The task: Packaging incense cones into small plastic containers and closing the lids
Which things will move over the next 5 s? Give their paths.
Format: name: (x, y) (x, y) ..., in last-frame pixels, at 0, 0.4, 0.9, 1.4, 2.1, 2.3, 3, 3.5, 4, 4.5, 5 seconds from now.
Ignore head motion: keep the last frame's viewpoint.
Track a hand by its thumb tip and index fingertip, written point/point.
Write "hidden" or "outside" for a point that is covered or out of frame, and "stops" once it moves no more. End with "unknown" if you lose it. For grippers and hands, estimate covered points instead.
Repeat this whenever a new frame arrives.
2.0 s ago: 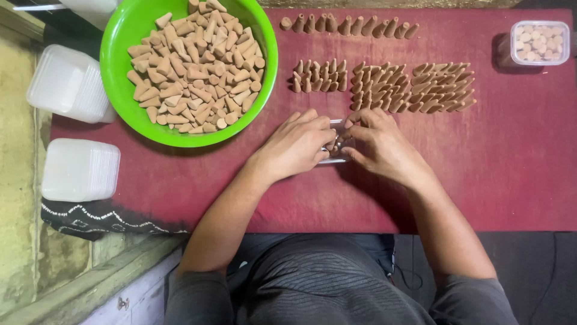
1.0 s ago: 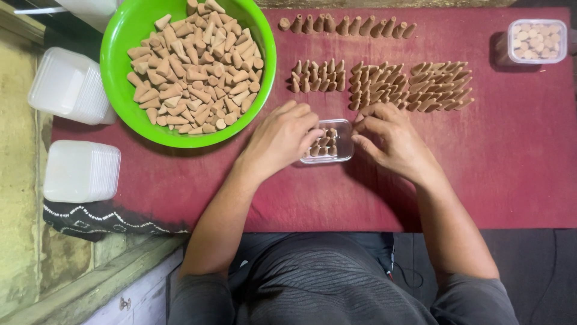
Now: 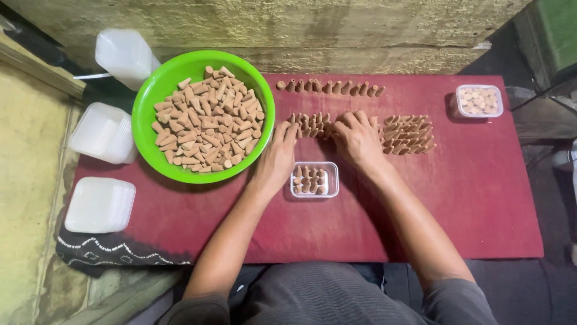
tan incense cone: (290, 131) (290, 131) (280, 142) (280, 153) (280, 170) (280, 168) (278, 168) (278, 168) (296, 169) (323, 168) hidden
tan incense cone: (328, 131) (329, 133) (340, 147) (359, 155) hidden hidden hidden hidden (329, 166) (333, 168) hidden
left hand: (292, 142)/(296, 127) (288, 138)/(294, 126) (284, 144)/(279, 149) (275, 173)/(275, 158) (282, 174)/(282, 165) (282, 174)/(280, 164) (281, 173)/(280, 164) (280, 172)/(280, 164) (296, 176)/(296, 163) (320, 175)/(323, 165) (318, 179)/(327, 168)
right hand: (335, 137)/(336, 134) (333, 136)/(337, 138) (344, 153)/(351, 152) (358, 162)/(359, 145) (338, 180)/(338, 172) (336, 175)/(336, 169) (332, 176)/(334, 170) (335, 175)/(336, 170) (332, 174)/(329, 169) (330, 174)/(335, 165) (336, 179)/(337, 176)

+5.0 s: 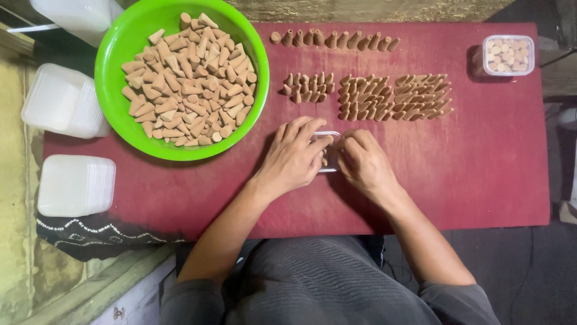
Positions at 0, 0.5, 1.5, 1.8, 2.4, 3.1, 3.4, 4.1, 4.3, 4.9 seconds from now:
right hand: (338, 151)/(339, 148) (340, 161)/(338, 152) (332, 165)/(339, 164) (333, 157)/(340, 160) (333, 151)/(341, 160) (334, 161)/(340, 162) (335, 158)/(342, 162) (334, 156)/(338, 157) (334, 156)/(341, 156) (337, 157)/(341, 150)

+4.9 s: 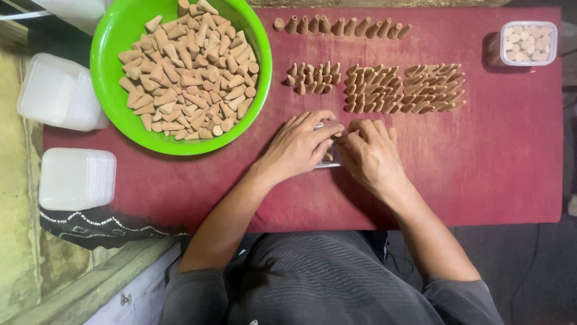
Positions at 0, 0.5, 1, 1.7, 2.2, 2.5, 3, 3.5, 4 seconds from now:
tan incense cone: (301, 88) (301, 88) (304, 87) (293, 108) (283, 125) (296, 136) (295, 138) (303, 144) (310, 148)
tan incense cone: (327, 89) (327, 89) (325, 93) (322, 98) (320, 106) (323, 103) (325, 98) stops
tan incense cone: hidden hidden hidden hidden hidden hidden (335, 70) (333, 67) (364, 73)
left hand: (329, 144)/(340, 131) (324, 130)/(325, 125) (306, 87)/(306, 83) (290, 113)/(303, 98) (278, 135)/(288, 116) (300, 149)/(299, 128) (297, 147)/(296, 135) (303, 152)/(302, 140) (310, 154)/(310, 143)
right hand: (342, 150)/(346, 143) (357, 138)/(364, 137) (339, 91)/(344, 86) (339, 91)/(346, 91) (327, 100)/(334, 100) (332, 96)/(341, 95) (354, 65)/(362, 63) (333, 69)/(329, 61) (376, 68)/(378, 70)

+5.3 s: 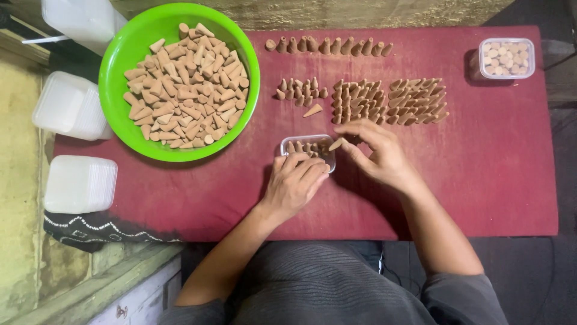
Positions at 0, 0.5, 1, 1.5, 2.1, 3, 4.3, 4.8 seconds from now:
tan incense cone: (314, 110) (314, 110) (314, 110) (314, 110) (314, 110) (313, 110) (325, 128) (305, 145)
tan incense cone: (336, 144) (330, 156) stops
tan incense cone: (299, 101) (299, 101) (299, 101) (299, 101) (299, 101) (292, 99) (269, 147) (292, 147)
left hand: (326, 173)/(326, 169) (327, 174)/(325, 167) (327, 173)/(325, 168) (325, 174)/(323, 168) (300, 154)/(293, 160) (293, 108)/(298, 101) (272, 155)/(271, 145) (293, 153)/(292, 149)
right hand: (343, 143)/(335, 132) (332, 163)/(333, 155) (330, 166)/(330, 160) (331, 166)/(331, 160) (345, 153)/(352, 152) (325, 103)/(327, 103) (333, 133)/(338, 122) (309, 155)/(309, 148)

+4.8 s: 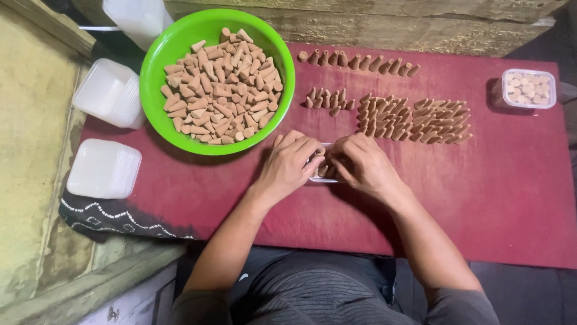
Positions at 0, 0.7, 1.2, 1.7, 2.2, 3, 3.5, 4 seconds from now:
tan incense cone: (334, 111) (334, 111) (334, 111) (338, 107) (353, 140) (343, 158) hidden hidden
left hand: (320, 158)/(319, 154) (320, 160)/(317, 158) (326, 131)/(328, 129) (334, 112)/(342, 100) (345, 148)/(345, 143) (315, 145)/(317, 145) (328, 167)/(335, 160) (336, 178)/(338, 158)
right hand: (335, 162)/(336, 155) (332, 161)/(335, 156) (366, 134)/(366, 130) (377, 129)/(373, 122) (355, 143)/(354, 130) (341, 157)/(344, 150) (357, 147)/(356, 144) (357, 146)/(355, 144)

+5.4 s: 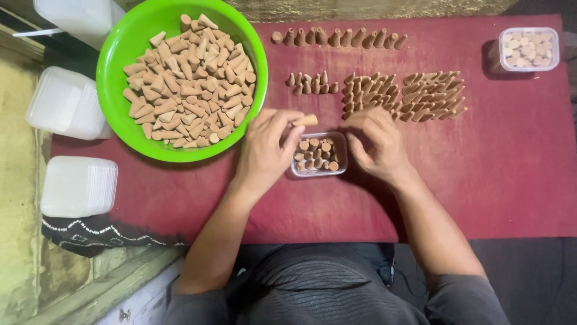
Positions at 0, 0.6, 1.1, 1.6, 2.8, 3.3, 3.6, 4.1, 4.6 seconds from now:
tan incense cone: (306, 121) (310, 141) (303, 144) (306, 145) (306, 145) (306, 145) (306, 145) hidden hidden
tan incense cone: hidden (297, 90) (297, 90) (297, 90) (299, 85) (301, 84) (310, 102) (331, 143) (306, 152)
left hand: (302, 130)/(301, 120) (307, 150)/(315, 131) (298, 150)/(300, 142) (294, 152)/(294, 149) (305, 93)/(306, 89) (306, 87)/(302, 88) (308, 93)/(305, 97) (317, 152)/(318, 146) (285, 167)/(293, 158)
right hand: (349, 135)/(344, 127) (331, 154)/(330, 136) (335, 141)/(329, 132) (335, 141)/(329, 135) (349, 130)/(345, 125) (346, 133)/(343, 128) (346, 135)/(342, 127) (337, 146)/(336, 131) (311, 162)/(307, 151)

